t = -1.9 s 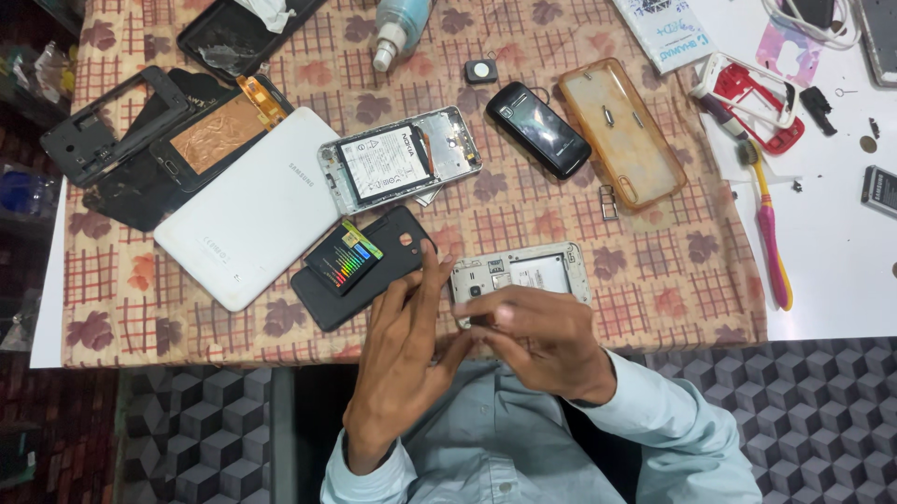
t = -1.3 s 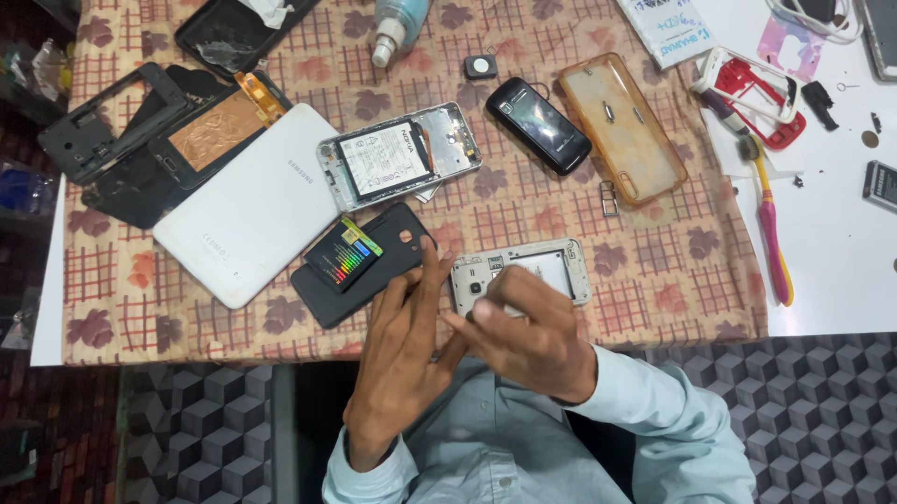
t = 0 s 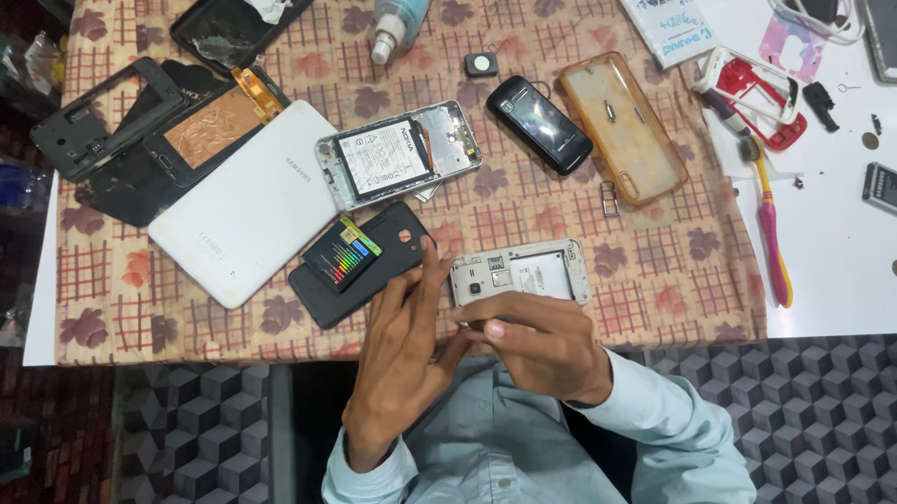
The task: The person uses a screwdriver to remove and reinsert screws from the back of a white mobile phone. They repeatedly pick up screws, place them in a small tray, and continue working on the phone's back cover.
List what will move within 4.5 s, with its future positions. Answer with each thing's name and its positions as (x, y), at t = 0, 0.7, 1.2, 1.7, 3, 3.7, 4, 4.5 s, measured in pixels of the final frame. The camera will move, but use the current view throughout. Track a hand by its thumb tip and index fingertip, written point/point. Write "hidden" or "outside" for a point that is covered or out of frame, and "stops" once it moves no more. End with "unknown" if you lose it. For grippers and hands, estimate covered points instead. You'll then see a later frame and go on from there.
orange and black screwdriver: (478, 326) (488, 309) (530, 305) (678, 204) (677, 66) (668, 64) (688, 80) (559, 264)
left hand: (468, 333)/(423, 236) (475, 328)/(424, 237) (469, 333)/(423, 236) (468, 332)/(419, 237) (473, 327)/(428, 237) (471, 327)/(430, 239) (470, 329)/(427, 239) (482, 337)/(468, 294)
right hand: (472, 332)/(492, 319) (459, 336)/(501, 290) (496, 321)/(574, 284) (642, 215)/(749, 176) (656, 75)/(729, 32) (646, 76)/(715, 32) (662, 85)/(756, 45) (538, 276)/(617, 214)

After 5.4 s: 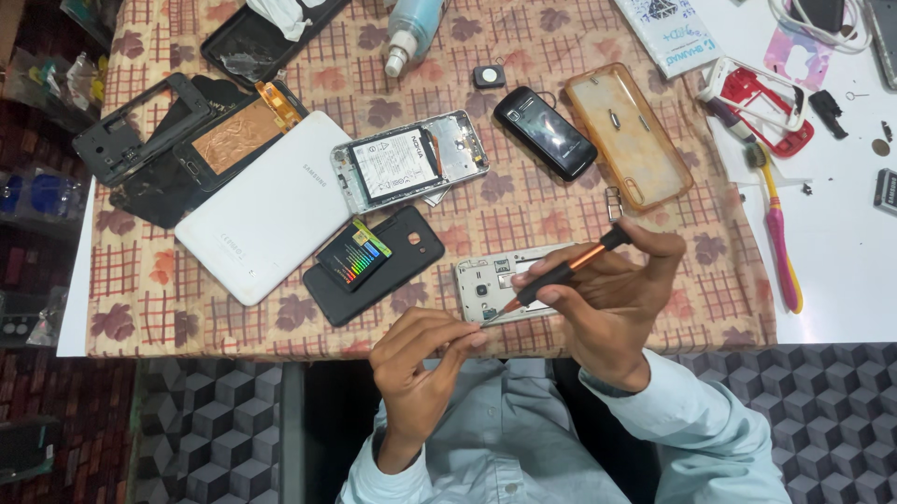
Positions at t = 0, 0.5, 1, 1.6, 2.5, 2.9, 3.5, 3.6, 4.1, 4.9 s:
orange and black screwdriver: (558, 274) (568, 309) (566, 328) (557, 332) (521, 212) (508, 218) (474, 255) (474, 253) (471, 243) (475, 243)
left hand: (482, 335)/(470, 323) (484, 339)/(472, 331) (484, 340)/(477, 330) (484, 339)/(477, 329) (497, 322)/(444, 254) (497, 321)/(442, 251) (497, 324)/(441, 250) (498, 323)/(431, 246) (498, 322)/(395, 248) (483, 329)/(454, 264)
right hand: (542, 283)/(615, 227) (549, 319)/(634, 282) (541, 338)/(632, 306) (527, 337)/(608, 316) (509, 225)/(551, 166) (499, 231)/(538, 178) (466, 267)/(476, 230) (455, 270)/(461, 233) (475, 266)/(486, 225) (483, 271)/(493, 234)

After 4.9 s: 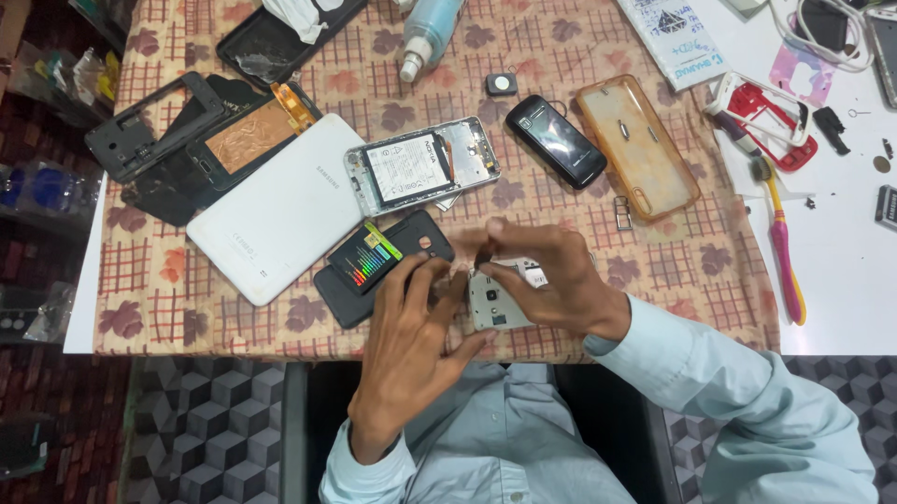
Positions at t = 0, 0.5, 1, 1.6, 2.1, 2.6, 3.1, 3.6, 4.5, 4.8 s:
orange and black screwdriver: (484, 252) (482, 265) (478, 262) (481, 261) (481, 258) (484, 258) (486, 260) (481, 255) (499, 245) (610, 140)
right hand: (490, 280)/(504, 243) (471, 283)/(480, 240) (470, 296)/(487, 246) (460, 288)/(480, 232) (481, 285)/(490, 239) (465, 274)/(485, 229) (458, 275)/(484, 231) (463, 279)/(483, 227) (480, 264)/(526, 216) (598, 171)/(623, 125)

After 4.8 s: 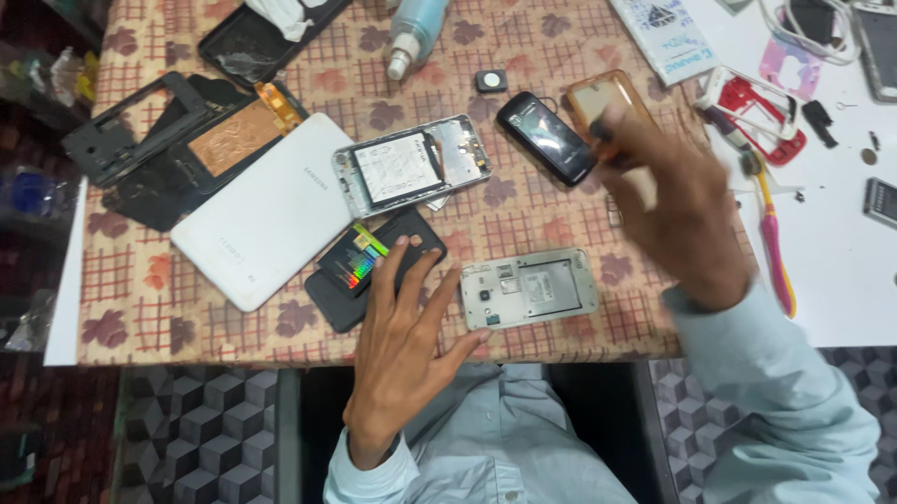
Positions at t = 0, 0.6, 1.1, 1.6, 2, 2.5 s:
orange and black screwdriver: (601, 136) (670, 104) (671, 143) stops
black phone battery with colorful label: (353, 259) (353, 259) (353, 259) (348, 278) (344, 275) (376, 287)
left hand: (479, 337)/(453, 271) (478, 330)/(453, 265) (449, 337)/(425, 285) (382, 306)/(351, 262) (361, 291)/(336, 240) (379, 305)/(380, 279)
right hand: (591, 167)/(614, 120) (668, 124)/(674, 85) (691, 129)/(695, 120) (571, 210)/(574, 202) (547, 234)/(549, 230) (528, 284)/(526, 267)

